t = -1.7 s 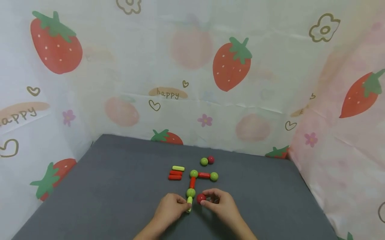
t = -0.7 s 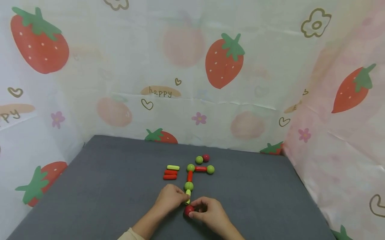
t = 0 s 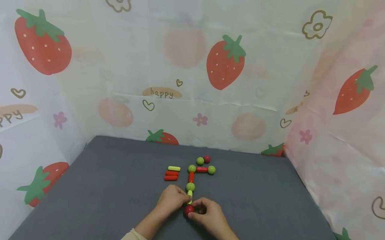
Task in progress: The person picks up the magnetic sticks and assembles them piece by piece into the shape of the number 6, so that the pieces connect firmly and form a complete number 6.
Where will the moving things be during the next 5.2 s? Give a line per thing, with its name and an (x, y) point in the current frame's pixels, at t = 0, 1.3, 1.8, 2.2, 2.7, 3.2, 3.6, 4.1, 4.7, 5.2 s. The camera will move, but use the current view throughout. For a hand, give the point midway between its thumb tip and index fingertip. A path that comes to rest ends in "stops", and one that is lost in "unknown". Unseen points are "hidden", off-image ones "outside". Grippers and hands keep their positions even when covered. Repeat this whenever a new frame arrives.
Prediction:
yellow-green magnetic stick: (174, 169) (174, 169) (174, 169) (174, 169) (174, 169) (174, 169) (174, 169) (174, 168) (178, 162) (192, 170)
left hand: (188, 194) (185, 205) stops
right hand: (188, 204) (187, 203) (188, 203) (187, 204) (190, 182) (184, 158) (177, 161) (176, 164) (179, 160) (192, 168)

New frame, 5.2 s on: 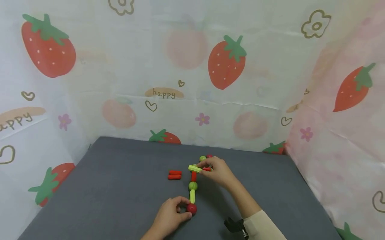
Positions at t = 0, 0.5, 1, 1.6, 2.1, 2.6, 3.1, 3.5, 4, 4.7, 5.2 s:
yellow-green magnetic stick: (195, 169) (204, 181) (205, 188) stops
right hand: (195, 166) (203, 177) (205, 183) (203, 184) (203, 184) (204, 183) (202, 168) (192, 157) (180, 159) (176, 166) (176, 168)

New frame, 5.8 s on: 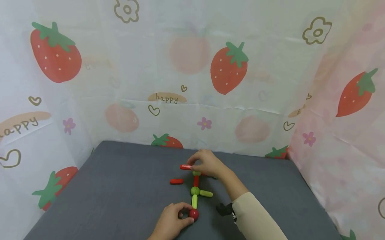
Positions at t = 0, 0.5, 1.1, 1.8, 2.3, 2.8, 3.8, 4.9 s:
red magnetic stick: (186, 167) (206, 186) (209, 207) (206, 213) stops
left hand: (192, 208) (192, 208) (192, 208) (192, 208) (192, 208) (193, 207) (204, 188) (204, 187)
right hand: (187, 164) (206, 182) (208, 202) (205, 205) (205, 207) (205, 207) (205, 207) (207, 200)

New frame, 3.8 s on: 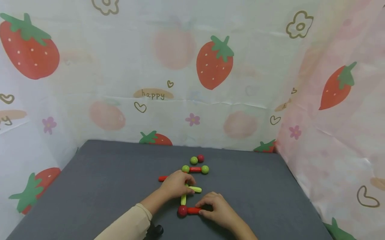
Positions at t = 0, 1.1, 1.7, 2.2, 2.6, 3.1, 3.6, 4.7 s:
green magnetic ball: (194, 160) (194, 160) (194, 160) (194, 160) (193, 160) (193, 159) (197, 157) (207, 183)
right hand: (194, 203) (196, 197) (197, 156) (193, 156) (190, 157) (190, 156) (193, 154) (204, 178)

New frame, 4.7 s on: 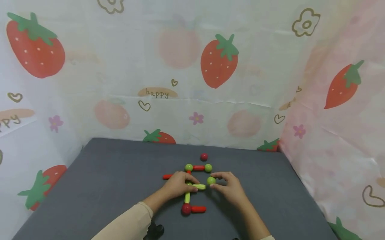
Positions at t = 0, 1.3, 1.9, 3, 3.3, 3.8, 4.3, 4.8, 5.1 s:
red magnetic stick: (168, 177) (168, 177) hidden (170, 177) (173, 175) (189, 183) (198, 192) (200, 199) (202, 199)
green magnetic ball: (211, 181) (210, 189) stops
left hand: (197, 182) (196, 182) (180, 171) (167, 174) (171, 172) (185, 180) (192, 187) (195, 193) (196, 193)

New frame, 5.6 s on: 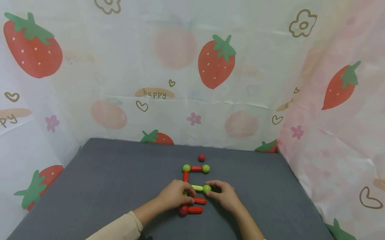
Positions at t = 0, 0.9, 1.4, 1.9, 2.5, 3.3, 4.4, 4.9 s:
red magnetic stick: (199, 201) (199, 201) (199, 201) (199, 200) (199, 201) (203, 192) (212, 195) (210, 197)
left hand: (193, 193) (193, 184) stops
right hand: (202, 183) (202, 183) (202, 180) (198, 191) (197, 195) (201, 187) (210, 191) (207, 193)

